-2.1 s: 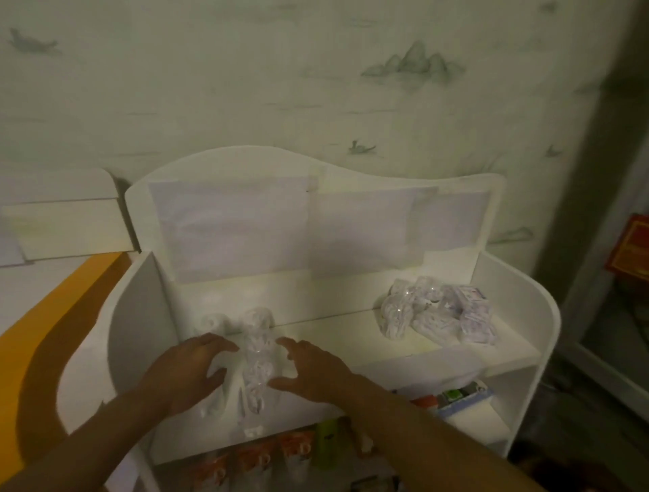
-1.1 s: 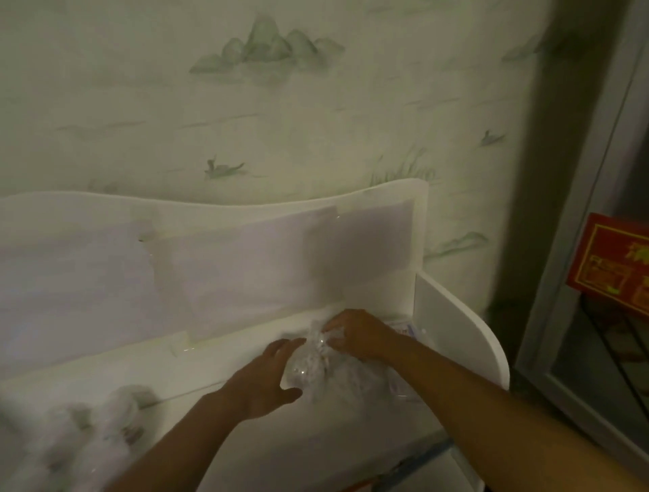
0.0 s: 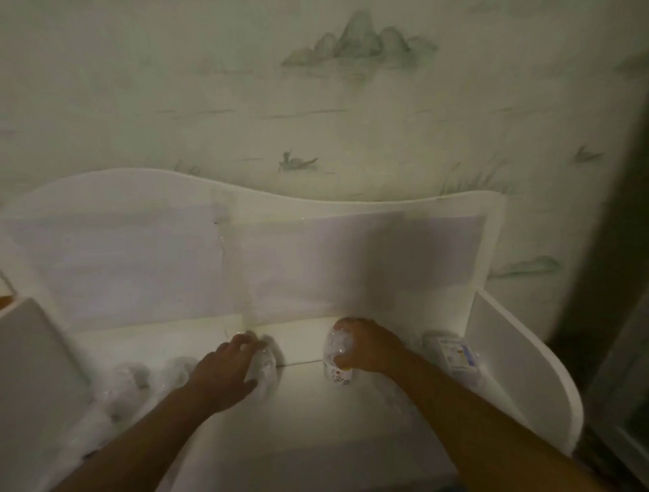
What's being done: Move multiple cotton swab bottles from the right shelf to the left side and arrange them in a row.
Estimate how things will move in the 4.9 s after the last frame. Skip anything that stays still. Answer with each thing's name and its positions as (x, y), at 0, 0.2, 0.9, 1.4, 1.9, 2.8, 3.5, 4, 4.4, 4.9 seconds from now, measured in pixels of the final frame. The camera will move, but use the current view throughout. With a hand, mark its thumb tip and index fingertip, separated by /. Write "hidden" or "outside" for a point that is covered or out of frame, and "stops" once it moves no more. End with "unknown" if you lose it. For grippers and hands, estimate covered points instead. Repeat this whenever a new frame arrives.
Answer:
clear round cotton swab bottle: (262, 370) (263, 373) (250, 366) stops
clear cotton swab bottle with yellow label: (340, 356) (324, 365) (303, 364) stops
clear round cotton swab bottle: (402, 396) (402, 396) (402, 396) (402, 396) (402, 396) (416, 424) (338, 387) (263, 408) (227, 423) (244, 425)
clear cotton swab bottle with black-marked label: (402, 349) (402, 349) (402, 349) (402, 349) (402, 349) (399, 344) (380, 351) (334, 395) (296, 417) (309, 424)
left hand: (261, 377)/(265, 336) (266, 377)/(268, 339) (258, 375)/(248, 335) (310, 347)/(316, 322) (373, 380)/(384, 350) (413, 443)/(418, 379) (349, 405)/(346, 353) (280, 422)/(274, 373) (235, 439)/(234, 384) (253, 434)/(246, 384)
right hand: (335, 360)/(332, 331) (321, 369)/(318, 340) (303, 371)/(298, 328) (401, 331)/(397, 318) (463, 349)/(460, 334) (387, 354)/(397, 325) (370, 363)/(374, 324) (329, 403)/(322, 352) (288, 431)/(286, 370) (305, 441)/(301, 384)

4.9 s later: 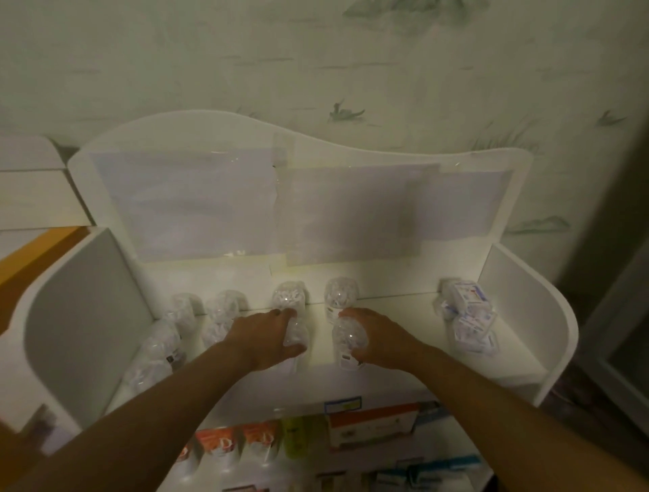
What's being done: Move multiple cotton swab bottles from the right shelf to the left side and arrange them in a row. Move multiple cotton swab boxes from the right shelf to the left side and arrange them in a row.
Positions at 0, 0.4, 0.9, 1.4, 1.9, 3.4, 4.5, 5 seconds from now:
flat cotton swab box with blue label: hidden hidden hidden hidden hidden (459, 288) (476, 300) (418, 288)
flat cotton swab box with blue label: (469, 297) (469, 297) (469, 297) (462, 296) (454, 294) (475, 301) (494, 309) (468, 280)
left hand: (307, 343)/(296, 308) (300, 349)/(293, 306) (308, 331)/(303, 287) (394, 313)/(399, 278) (455, 336)/(457, 313) (467, 316)/(451, 292) (481, 326)/(464, 297) (410, 304)/(407, 275)
right hand: (348, 352)/(342, 311) (337, 352)/(333, 309) (360, 347)/(358, 287) (452, 313)/(449, 289) (448, 307)/(461, 280) (473, 311)/(482, 284) (489, 315)/(499, 291) (468, 295)/(461, 261)

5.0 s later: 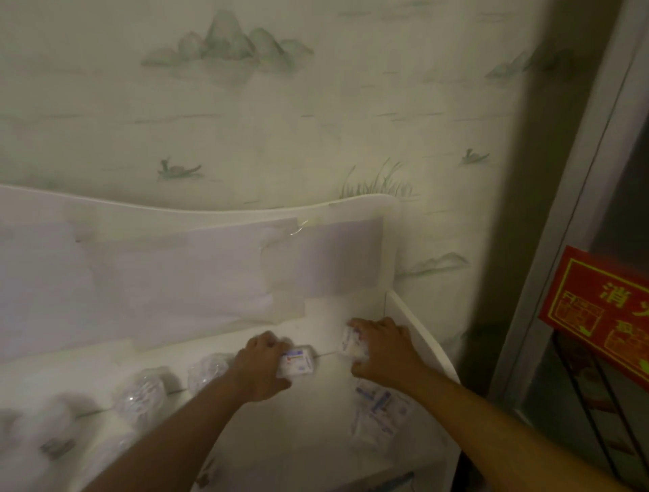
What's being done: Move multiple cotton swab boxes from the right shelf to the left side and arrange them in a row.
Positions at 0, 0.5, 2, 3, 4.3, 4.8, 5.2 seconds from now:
flat cotton swab box with blue label: (296, 362) (288, 383) hidden (296, 370) stops
flat cotton swab box with blue label: (354, 343) (318, 356) (348, 361) stops
flat cotton swab box with blue label: (373, 431) (373, 431) (347, 389) (296, 420) (304, 408) stops
flat cotton swab box with blue label: (380, 403) (380, 403) (376, 418) (348, 403) (351, 396) stops
left hand: (293, 380)/(294, 341) (283, 399)/(281, 364) (342, 394)/(350, 366) (292, 441)/(291, 395) (303, 425)/(299, 382) (309, 404)/(303, 371) (362, 371)/(365, 345)
right hand: (352, 364)/(347, 320) (326, 367)/(311, 343) (389, 459)/(358, 391) (342, 429)/(333, 380) (351, 414)/(337, 372) (352, 408)/(348, 362) (381, 403)/(377, 377)

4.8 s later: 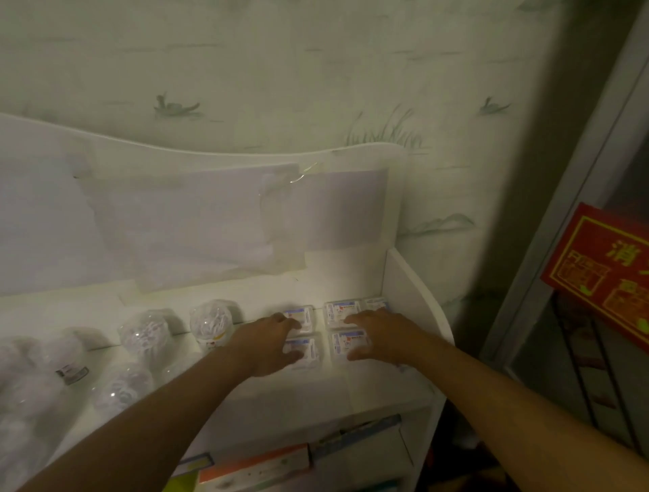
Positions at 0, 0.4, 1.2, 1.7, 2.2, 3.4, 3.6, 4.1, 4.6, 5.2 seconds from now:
flat cotton swab box with blue label: (375, 305) (375, 305) (386, 315) (373, 299) (339, 307) (296, 399) (297, 402) (308, 391) (311, 385) (313, 384)
flat cotton swab box with blue label: hidden (379, 342) (381, 347) (373, 345) (365, 343) (351, 390) (351, 389) (351, 378) (353, 377) (353, 371)
left hand: (305, 348)/(301, 319) (358, 321)/(363, 298) (389, 332)/(382, 293) (376, 323)/(380, 282) (345, 318)/(332, 287) (326, 414)/(292, 362) (308, 432)/(292, 362) (312, 410)/(300, 363) (324, 404)/(303, 358) (318, 379)/(308, 350)
right hand: (346, 353)/(345, 314) (375, 352)/(372, 328) (385, 357)/(378, 336) (384, 353)/(382, 335) (361, 368)/(355, 321) (346, 414)/(334, 369) (350, 410)/(337, 370) (356, 384)/(335, 355) (348, 394)/(336, 351) (342, 380)/(348, 341)

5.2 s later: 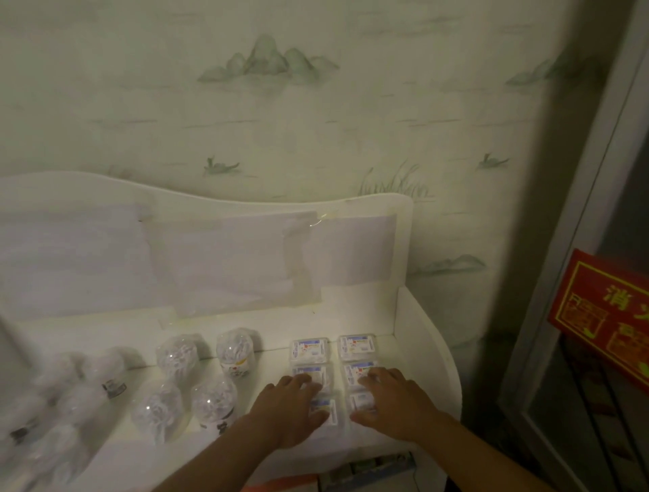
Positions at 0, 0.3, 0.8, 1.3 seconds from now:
left hand: (328, 408)/(321, 379) (322, 409)/(321, 377) (330, 426)/(333, 385) (318, 400)/(306, 422)

